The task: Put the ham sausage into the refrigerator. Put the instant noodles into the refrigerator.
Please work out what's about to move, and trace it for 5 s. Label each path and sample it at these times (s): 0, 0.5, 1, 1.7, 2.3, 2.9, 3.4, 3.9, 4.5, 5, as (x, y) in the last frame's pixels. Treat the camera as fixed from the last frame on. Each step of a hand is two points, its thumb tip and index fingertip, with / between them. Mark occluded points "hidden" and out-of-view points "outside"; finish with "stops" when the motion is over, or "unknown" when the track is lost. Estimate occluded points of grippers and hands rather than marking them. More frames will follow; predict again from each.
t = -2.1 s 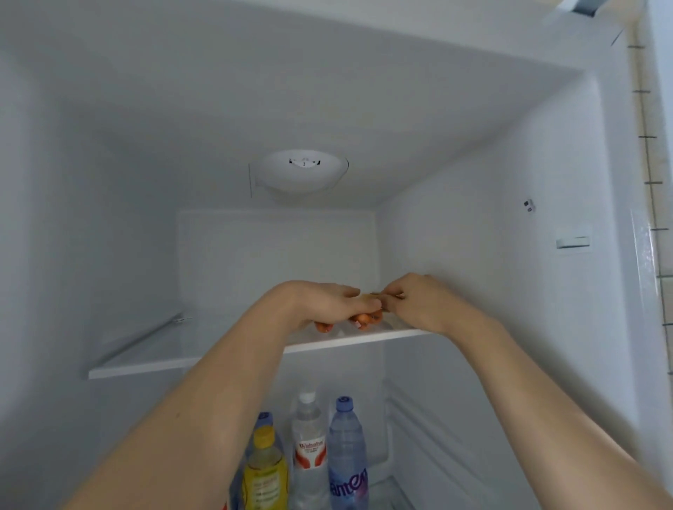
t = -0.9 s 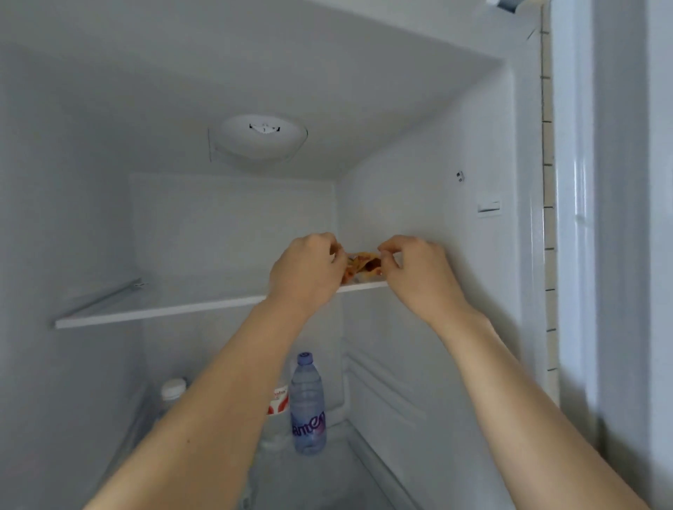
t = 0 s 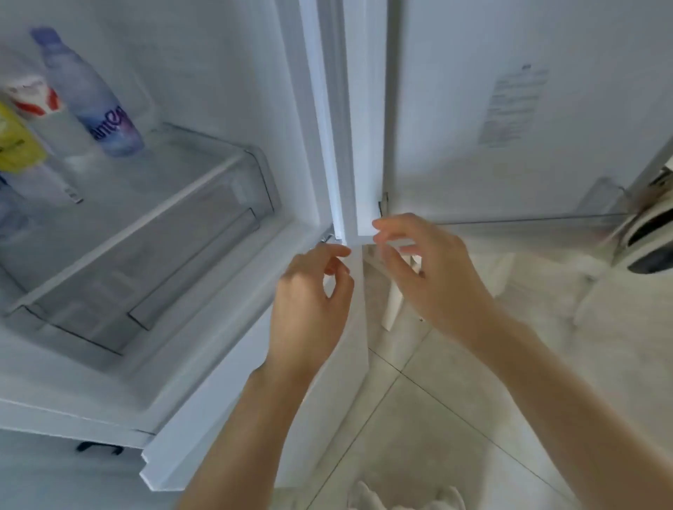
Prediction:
left hand: (337, 269)/(350, 252) (645, 481)/(656, 470) outside outside (657, 187)/(658, 184) (569, 144)/(563, 144) (524, 149)/(519, 148) (503, 167)/(493, 170) (448, 113)/(445, 109) (427, 135)/(425, 123)
right hand: (384, 246)/(375, 227) outside outside outside outside (600, 122)/(587, 122) (551, 113)/(540, 115) (508, 110)/(498, 112) (463, 110)/(448, 108) (459, 96)/(457, 93)

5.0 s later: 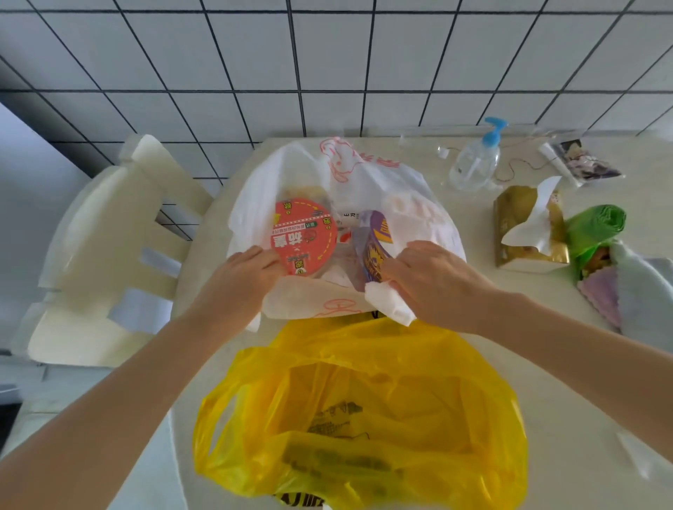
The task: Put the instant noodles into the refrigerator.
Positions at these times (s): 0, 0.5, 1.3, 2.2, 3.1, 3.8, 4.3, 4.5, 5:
white plastic shopping bag: (345, 229) (347, 231) (351, 233) (359, 231) (359, 246) (359, 234) (359, 240) (360, 237) (351, 226)
left hand: (252, 300)/(277, 278) (226, 303)/(255, 268) (243, 214)/(256, 197) (282, 134)/(271, 137) (279, 160)/(270, 168) (279, 211)/(287, 172) (278, 215)/(283, 179) (269, 209)/(277, 183) (264, 201)/(274, 185)
right hand: (403, 289)/(395, 283) (438, 272)/(461, 269) (449, 197)/(443, 211) (401, 136)/(411, 143) (392, 161)/(405, 152) (406, 194)/(395, 169) (415, 212)/(408, 175) (421, 199)/(409, 176) (419, 192)/(417, 176)

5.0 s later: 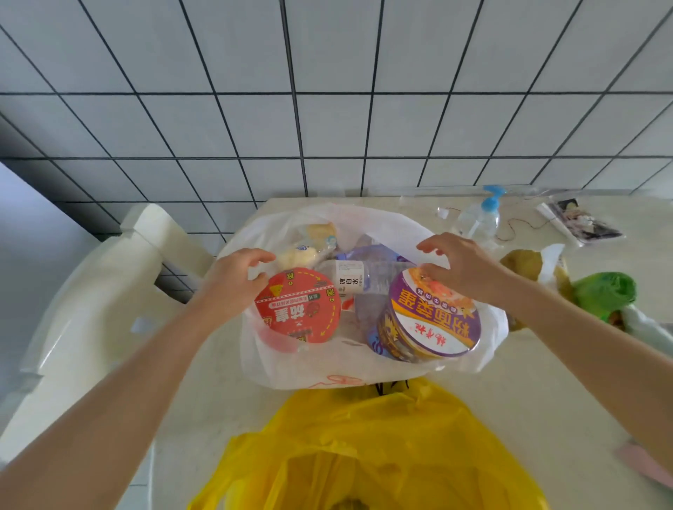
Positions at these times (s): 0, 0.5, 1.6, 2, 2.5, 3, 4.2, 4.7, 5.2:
red instant noodle cup: (298, 308) (296, 311) (314, 314) (283, 403) outside outside hidden hidden hidden
purple instant noodle bowl: (426, 314) (424, 316) (403, 318) (430, 406) outside outside hidden hidden outside
left hand: (264, 274)/(275, 257) (300, 340)/(265, 301) (310, 320)/(272, 291) (265, 433)/(246, 397) outside unknown
right hand: (423, 265)/(419, 247) (445, 318)/(478, 311) (423, 316)/(429, 320) (470, 429)/(450, 416) outside outside unknown

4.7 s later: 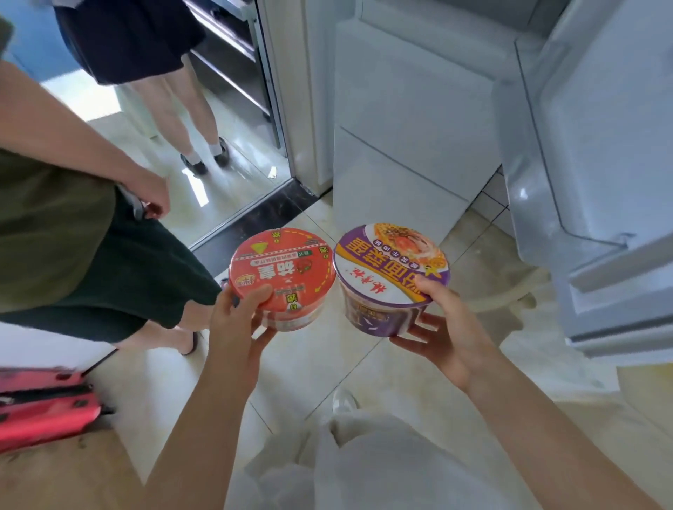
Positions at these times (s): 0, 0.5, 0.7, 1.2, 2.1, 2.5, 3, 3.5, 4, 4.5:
red instant noodle cup: (282, 277) (287, 153) (292, 97) outside outside outside outside outside outside outside
purple instant noodle bowl: (389, 278) (373, 161) (372, 110) outside outside outside outside outside outside outside
left hand: (267, 282)/(249, 273) (273, 144)/(265, 142) (275, 91)/(272, 81) outside outside outside outside outside outside outside
right hand: (412, 282)/(412, 285) (386, 158)/(392, 174) (377, 103)/(387, 129) outside outside outside outside outside outside outside

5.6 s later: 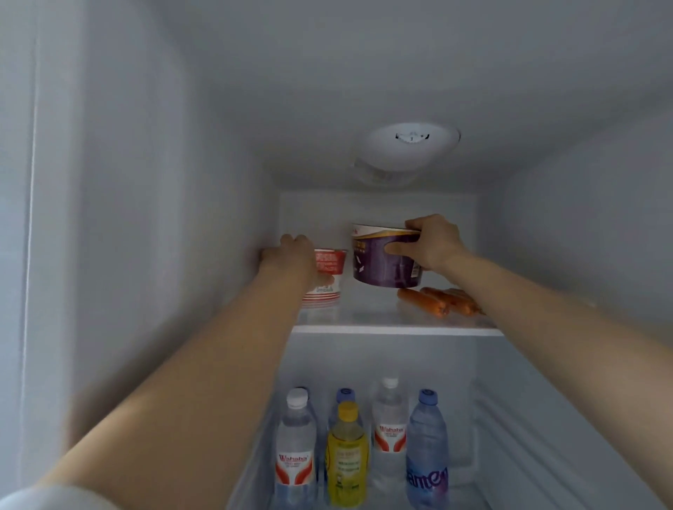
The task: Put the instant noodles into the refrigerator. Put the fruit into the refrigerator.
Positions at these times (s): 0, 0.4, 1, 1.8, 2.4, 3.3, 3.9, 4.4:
red instant noodle cup: (321, 277) (319, 274) (323, 275) (321, 274) (268, 274) hidden hidden hidden
purple instant noodle bowl: (386, 256) (387, 254) (381, 261) (383, 269) (383, 275) hidden hidden hidden
left hand: (333, 276)/(298, 245) (332, 278)/(299, 245) (322, 283)/(301, 246) (313, 282)/(304, 242) (334, 271)/(336, 252) unknown
right hand: (385, 246)/(405, 230) (386, 248)/(400, 236) (386, 261)/(395, 248) (380, 262)/(404, 237) (442, 256)/(444, 267) unknown

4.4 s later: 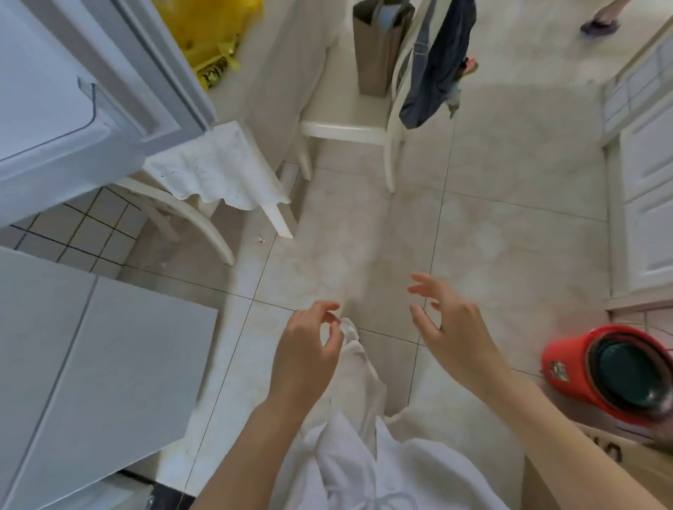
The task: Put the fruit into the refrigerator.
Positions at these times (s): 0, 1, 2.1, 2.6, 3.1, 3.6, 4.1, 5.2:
round yellow fruit: hidden outside outside outside (107, 4) (106, 11) hidden outside
left hand: (335, 323)/(341, 306) (301, 46)/(302, 42) outside outside outside (120, 5)/(118, 3) outside outside
right hand: (413, 306)/(410, 275) (354, 12)/(347, 4) outside outside outside outside outside outside

